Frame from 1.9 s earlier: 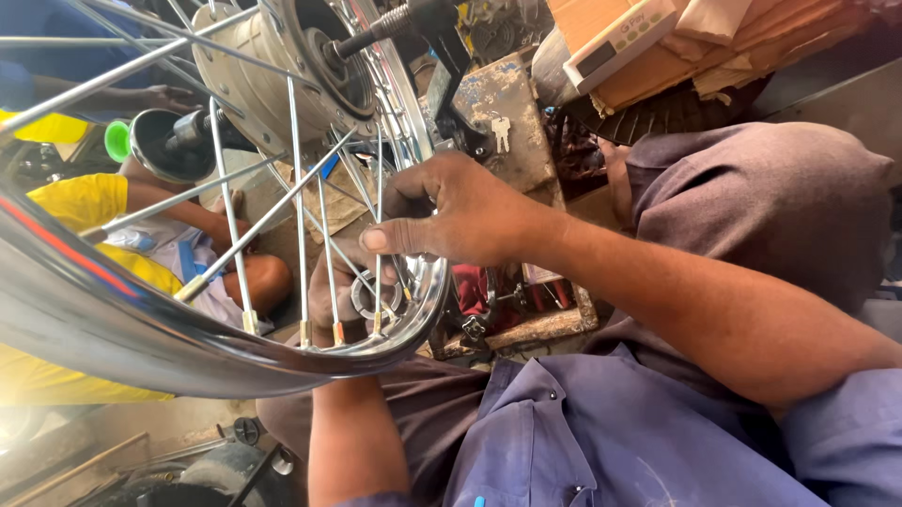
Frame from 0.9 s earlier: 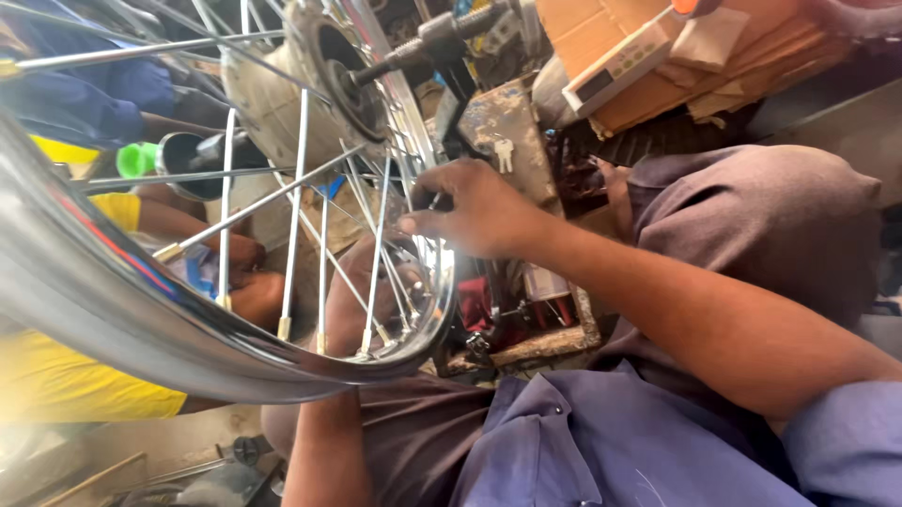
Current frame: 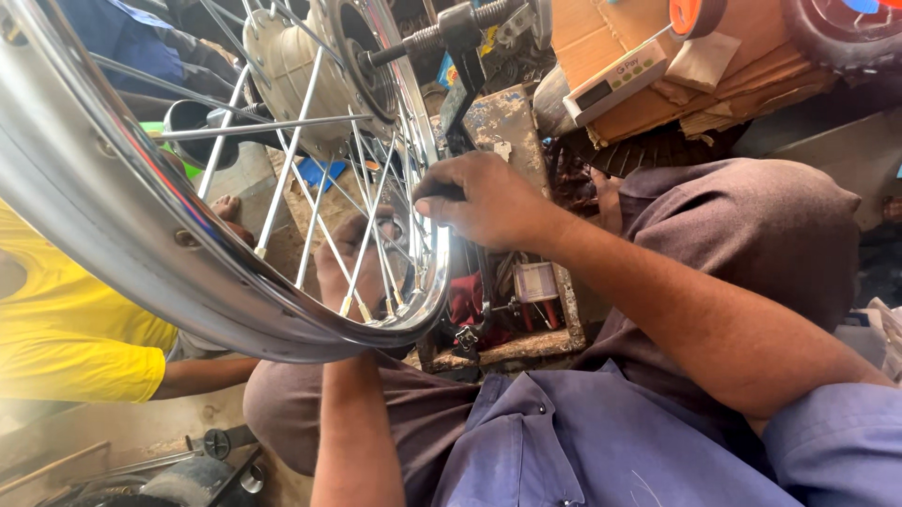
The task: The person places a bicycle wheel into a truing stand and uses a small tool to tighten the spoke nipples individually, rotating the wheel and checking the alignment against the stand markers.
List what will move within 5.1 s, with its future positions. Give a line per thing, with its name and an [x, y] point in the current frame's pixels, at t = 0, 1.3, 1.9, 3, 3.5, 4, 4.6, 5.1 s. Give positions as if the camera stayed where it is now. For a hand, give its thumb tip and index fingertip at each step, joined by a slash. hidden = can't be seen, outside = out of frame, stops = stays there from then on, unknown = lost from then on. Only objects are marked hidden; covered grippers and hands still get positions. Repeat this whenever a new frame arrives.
chrome spoked wheel: [289, 120] [268, 96] [220, 145] [314, 134] [294, 153] [282, 157] stops
round metal spoke wrench: [390, 230] [415, 216] [448, 122] hidden hidden hidden hidden hidden
left hand: [392, 225]/[388, 210] [413, 218]/[398, 215] outside/[33, 201] [393, 319]/[384, 305] [388, 317]/[373, 310] stops
right hand: [423, 208]/[426, 202] [422, 243]/[418, 208] [446, 124]/[438, 112] [439, 195]/[476, 153] [432, 199]/[474, 159] [437, 197]/[479, 156] [432, 197]/[471, 160] [435, 196]/[469, 165]

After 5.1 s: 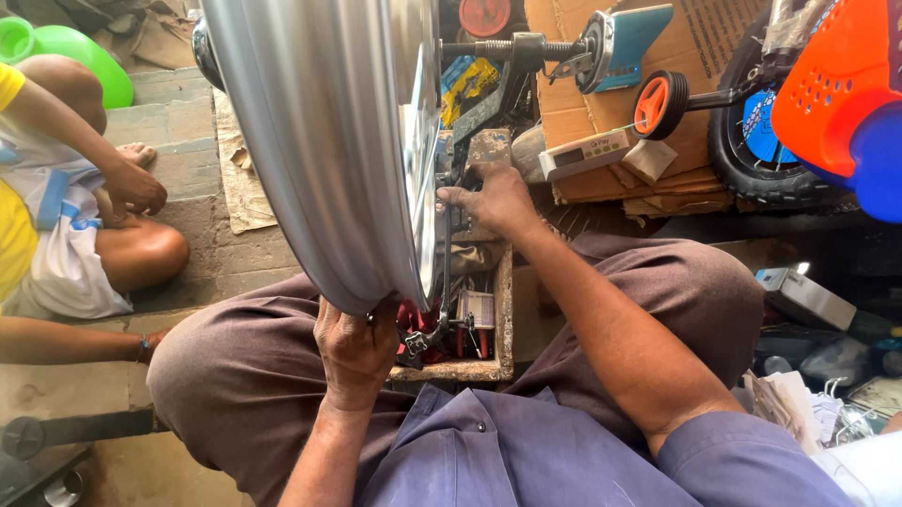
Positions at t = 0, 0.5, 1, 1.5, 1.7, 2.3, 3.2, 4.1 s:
chrome spoked wheel: [335, 113] [330, 113] [342, 103] [329, 64] [329, 56] [317, 57] [324, 41] [398, 20]
round metal spoke wrench: hidden hidden hidden [444, 198] [433, 198] [408, 206] hidden hidden
left hand: [396, 288]/[381, 275] [387, 289]/[392, 289] [326, 278]/[302, 267] [379, 184]/[394, 177] [376, 185]/[398, 193] [372, 194]/[384, 183] [395, 203]/[389, 185] [500, 215]/[496, 196]
right hand: [439, 196]/[467, 180] [436, 195]/[471, 174] [437, 193]/[473, 169] [449, 196]/[428, 182] [437, 194]/[429, 181] [413, 204]/[418, 195] [730, 259]/[689, 267] [828, 272]/[804, 282]

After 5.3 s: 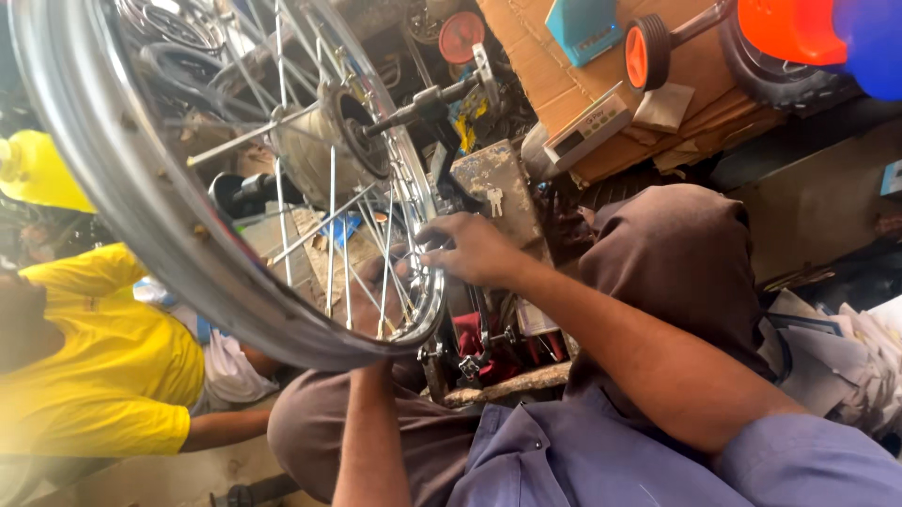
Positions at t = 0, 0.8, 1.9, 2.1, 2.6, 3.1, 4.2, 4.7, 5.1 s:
chrome spoked wheel: [296, 162] [298, 160] [304, 160] [300, 163] [303, 164] [307, 159] [303, 147] [301, 158] [313, 151]
round metal spoke wrench: [417, 259] [415, 263] [430, 278] [438, 265] stops
left hand: [404, 264]/[403, 252] [397, 261]/[399, 253] [378, 301]/[378, 277] [399, 294]/[393, 273] [384, 314]/[395, 280] [393, 309]/[388, 292] [381, 284]/[396, 264] [388, 293]/[409, 272] [391, 295]/[409, 280]
right hand: [422, 262]/[422, 240] [417, 265]/[422, 243] [431, 293]/[422, 283] [430, 281]/[421, 268] [423, 284]/[426, 266] [423, 293]/[425, 278] [428, 278]/[427, 270] [428, 279]/[429, 272] [424, 280]/[429, 277]

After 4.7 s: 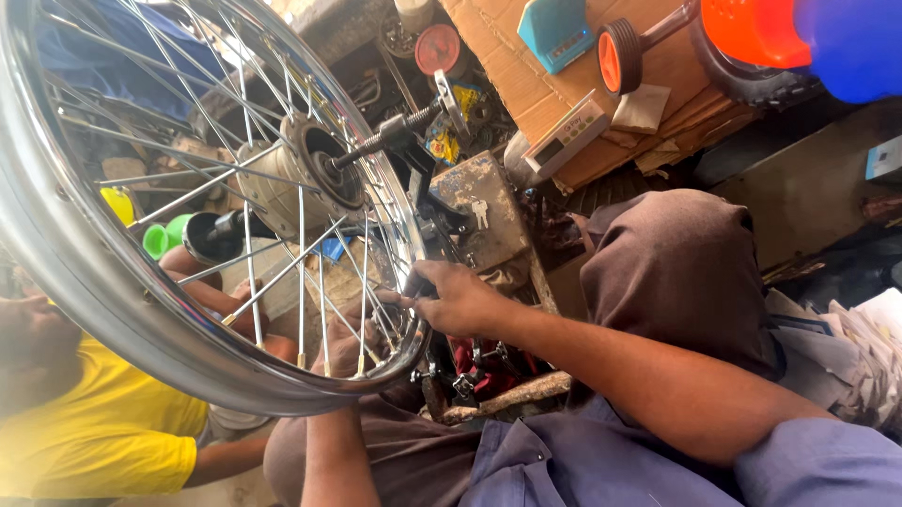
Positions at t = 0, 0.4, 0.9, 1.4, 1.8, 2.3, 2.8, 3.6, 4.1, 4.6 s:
chrome spoked wheel: [275, 190] [287, 182] [289, 175] [274, 191] [267, 190] [264, 185] [259, 195] [302, 217] [321, 209] [324, 207]
round metal spoke wrench: [416, 289] [418, 292] [418, 297] [409, 270] [408, 269] [395, 292] [402, 249] [441, 218] [429, 250] [421, 257]
left hand: [374, 322]/[395, 297] [377, 325]/[395, 307] [367, 333]/[384, 313] [362, 321]/[372, 293] [380, 302]/[376, 276] [391, 303]/[381, 278] [263, 298]/[285, 280] [393, 380]/[391, 368] [408, 373]/[402, 365] [408, 371]/[402, 363]
right hand: [415, 304]/[415, 296] [410, 306]/[416, 301] [421, 306]/[416, 299] [418, 286]/[412, 271] [404, 278]/[406, 255] [389, 303]/[401, 283] [400, 255]/[393, 250] [454, 203]/[448, 193] [439, 241]/[446, 231] [429, 251]/[446, 235]

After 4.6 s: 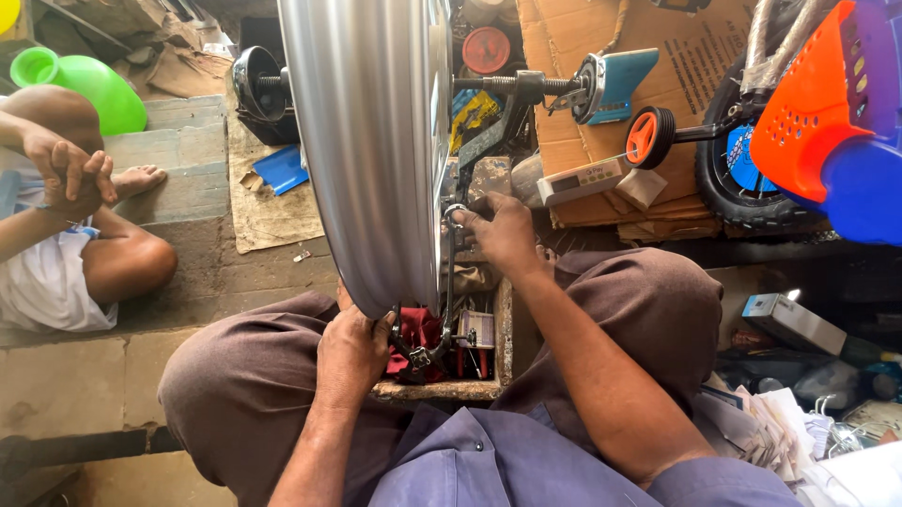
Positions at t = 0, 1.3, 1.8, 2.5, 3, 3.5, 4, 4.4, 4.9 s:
chrome spoked wheel: [378, 127] [365, 130] [364, 132] [360, 134] [366, 135] [384, 120] [411, 85] [425, 86] [410, 119]
round metal spoke wrench: [455, 214] [452, 214] [453, 214] [451, 212] [461, 216] [482, 233] [469, 254] hidden hidden
left hand: [391, 316]/[385, 307] [393, 313]/[384, 306] [395, 313]/[386, 305] [394, 314]/[387, 304] [393, 314]/[386, 305] [389, 313]/[379, 313] [281, 54]/[269, 62] [262, 32]/[267, 84] [276, 118]/[236, 81]
right hand: [455, 213]/[470, 208] [451, 212]/[481, 198] [452, 211]/[466, 210] [451, 212]/[466, 211] [466, 211]/[477, 209] [485, 235]/[489, 219] outside [462, 218]/[461, 207] [565, 286]/[581, 256]

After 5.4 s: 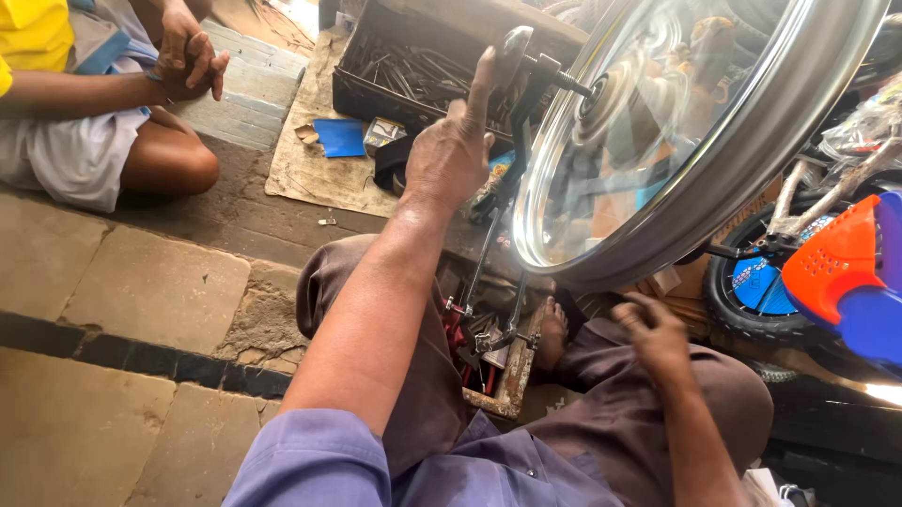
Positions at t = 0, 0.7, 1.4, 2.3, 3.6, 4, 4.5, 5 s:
chrome spoked wheel: [662, 120] [662, 120] [661, 89] [654, 87] [651, 82] [640, 79] [833, 75] [788, 64]
left hand: [484, 136]/[484, 53] [487, 162]/[484, 156] [548, 262]/[551, 247] [548, 258]/[548, 250] [546, 260]/[545, 251] [537, 198]/[538, 200] [651, 238]/[592, 152] [625, 219]/[582, 159]
right hand: [615, 311]/[626, 300] [608, 214]/[614, 200] [560, 202]/[568, 212] [556, 209]/[561, 212] [589, 197]/[599, 211] [595, 202]/[606, 214] [609, 193]/[619, 200] [656, 182]/[653, 196]

